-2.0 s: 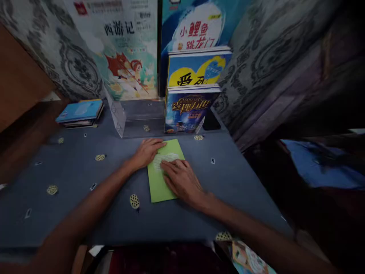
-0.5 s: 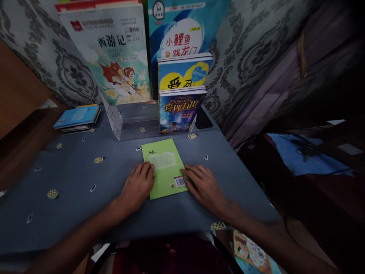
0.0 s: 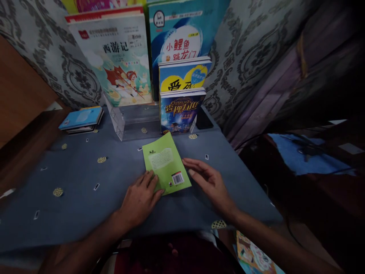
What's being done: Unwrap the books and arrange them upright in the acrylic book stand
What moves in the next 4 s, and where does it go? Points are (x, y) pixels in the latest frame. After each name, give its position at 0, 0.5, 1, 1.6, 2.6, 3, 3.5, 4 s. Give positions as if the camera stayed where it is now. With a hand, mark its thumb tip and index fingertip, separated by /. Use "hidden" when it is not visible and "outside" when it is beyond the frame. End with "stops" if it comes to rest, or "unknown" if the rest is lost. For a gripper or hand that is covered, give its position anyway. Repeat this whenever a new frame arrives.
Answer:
green book with guitar-playing boy cover: (165, 164) (133, 168) (154, 163) (161, 165) stops
left hand: (160, 189)/(159, 178) (124, 167)/(127, 162) (142, 160)/(144, 162) (146, 150)/(150, 144) (157, 147)/(164, 142) (166, 150)/(175, 148) (169, 166)/(180, 167) (168, 179)/(183, 184)
right hand: (187, 170)/(181, 161) (134, 201)/(122, 190) (169, 149)/(168, 138) (160, 158)/(152, 154) (179, 145)/(170, 139) (178, 145)/(171, 139) (175, 147)/(171, 140) (174, 148)/(171, 140)

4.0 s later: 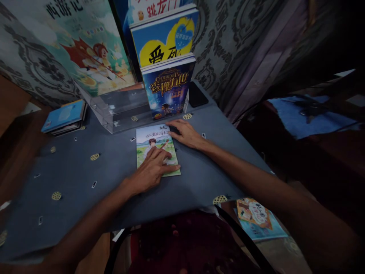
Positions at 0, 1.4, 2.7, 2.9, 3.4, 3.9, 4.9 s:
left hand: (164, 166)/(181, 168) (132, 136)/(142, 130) (135, 138)/(142, 133) (135, 139)/(142, 133) (143, 135)/(142, 134) (133, 129)/(136, 133) (127, 130)/(141, 135)
right hand: (168, 132)/(163, 125) (138, 158)/(132, 158) (161, 139)/(161, 127) (161, 147)/(163, 129) (160, 149)/(161, 128) (158, 140)/(155, 130) (156, 141)/(151, 144)

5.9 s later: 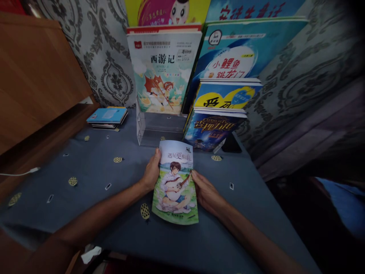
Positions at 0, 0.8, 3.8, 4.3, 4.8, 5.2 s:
green book with guitar-playing boy cover: (176, 181) (174, 168) (157, 85) (153, 95) (151, 97) (155, 102)
left hand: (158, 148)/(165, 153) (155, 140)/(160, 145) (120, 58)/(134, 91) (126, 78)/(141, 96) (125, 79)/(138, 96) (136, 87)/(136, 94)
right hand: (188, 171)/(181, 171) (194, 163)/(182, 158) (174, 82)/(174, 70) (168, 94)/(166, 93) (165, 95)/(163, 94) (168, 99)/(165, 100)

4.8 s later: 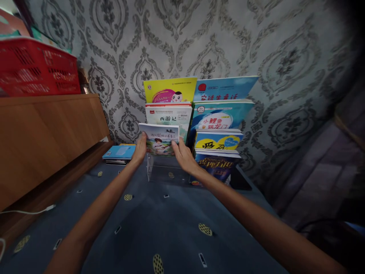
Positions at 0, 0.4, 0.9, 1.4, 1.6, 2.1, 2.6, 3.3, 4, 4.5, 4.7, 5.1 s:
green book with guitar-playing boy cover: (160, 141) (163, 144) (165, 147) (165, 147) (165, 147) (164, 151) stops
blue book with girl cover: (119, 152) (119, 152) (119, 152) (119, 152) (119, 152) (119, 152) (119, 152) (119, 151) (118, 157) (114, 181) (117, 193) (139, 210)
left hand: (142, 131)/(150, 140) (150, 135)/(149, 139) (151, 139)/(149, 138) (151, 139)/(149, 139) (151, 139)/(149, 140) (149, 144)/(147, 149) (148, 147)/(147, 151) (133, 162)/(127, 152) (122, 167)/(124, 164) (117, 193)/(121, 192) (119, 209)/(125, 208) (149, 237)/(154, 234)
right hand: (172, 142)/(170, 140) (174, 144)/(171, 143) (176, 148)/(177, 140) (178, 154)/(179, 140) (178, 154)/(179, 140) (179, 160)/(179, 144) (179, 165)/(180, 148) (182, 203)/(176, 190) (181, 204)/(175, 195) stops

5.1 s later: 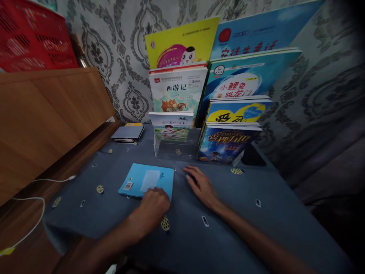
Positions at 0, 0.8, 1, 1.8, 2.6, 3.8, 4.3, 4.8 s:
blue book with girl cover: (148, 181) (185, 195) (184, 194) (183, 194) (184, 194) (187, 193) (191, 194) (193, 192)
left hand: (158, 202)/(163, 201) (166, 181)/(173, 178) (162, 170)/(170, 168) (161, 161)/(166, 163) (157, 162)/(161, 160) (165, 173)/(167, 171) (193, 187)/(194, 179) (209, 195)/(216, 190)
right hand: (187, 176)/(181, 169) (190, 180)/(182, 176) (184, 187)/(176, 183) (162, 189)/(152, 186) (167, 177)/(159, 172) (217, 187)/(206, 179) (222, 183)/(211, 177) (222, 184)/(210, 177)

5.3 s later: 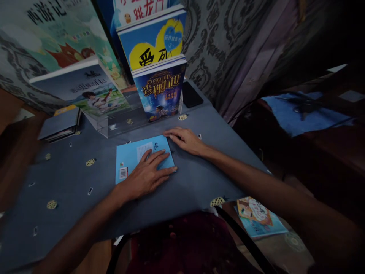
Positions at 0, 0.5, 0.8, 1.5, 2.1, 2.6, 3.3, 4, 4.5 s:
blue book with girl cover: (144, 159) (143, 160) (142, 160) (143, 160) (141, 153) (147, 158) (152, 164) stops
left hand: (167, 176)/(177, 169) (162, 176)/(174, 170) (164, 177)/(168, 174) (153, 175)/(160, 166) (141, 166)/(150, 153) (123, 145)/(123, 144) (128, 150)/(132, 145) (125, 154)/(124, 139) (128, 152)/(126, 138)
right hand: (170, 135)/(161, 134) (169, 148)/(161, 146) (182, 181)/(164, 175) (161, 142)/(152, 139) (163, 133)/(156, 140) (165, 131)/(160, 128) (164, 138)/(158, 135) (123, 163)/(117, 150) (131, 161)/(127, 147)

